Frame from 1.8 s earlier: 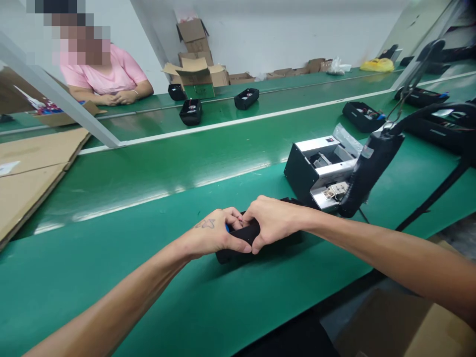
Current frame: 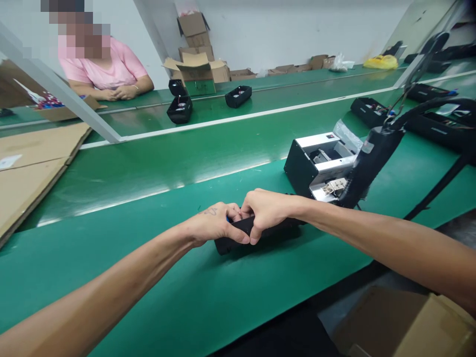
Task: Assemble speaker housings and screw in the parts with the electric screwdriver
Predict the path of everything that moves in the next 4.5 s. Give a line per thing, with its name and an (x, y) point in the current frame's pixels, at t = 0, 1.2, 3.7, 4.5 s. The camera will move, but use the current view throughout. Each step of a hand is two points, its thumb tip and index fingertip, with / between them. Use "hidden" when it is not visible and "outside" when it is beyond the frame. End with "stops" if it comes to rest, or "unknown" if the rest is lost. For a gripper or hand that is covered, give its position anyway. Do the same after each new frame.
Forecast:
black speaker housing with two drivers: (257, 224) (266, 246) (261, 232) (245, 244)
black electric screwdriver: (370, 167) (377, 178) (328, 236) (468, 171)
left hand: (252, 242)/(237, 236) (249, 263)/(253, 265) (257, 257)/(259, 255) (270, 263)/(264, 251)
right hand: (251, 246)/(259, 225) (342, 181)/(361, 178) (268, 252)/(278, 217) (389, 178)/(403, 155)

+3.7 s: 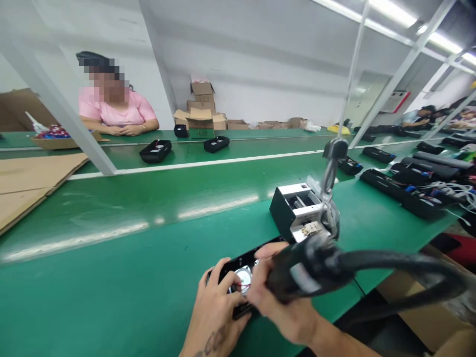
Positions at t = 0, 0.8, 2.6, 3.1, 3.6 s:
black speaker housing with two drivers: (249, 276) (232, 290) hidden hidden (227, 207)
black electric screwdriver: (299, 273) (378, 225) (396, 246) (398, 215) (423, 224)
left hand: (243, 305)/(246, 302) (256, 312)/(251, 297) unknown
right hand: (256, 288)/(264, 258) (336, 228)/(342, 212) (337, 241)/(344, 226) (358, 208)/(370, 203) (371, 217)/(382, 209)

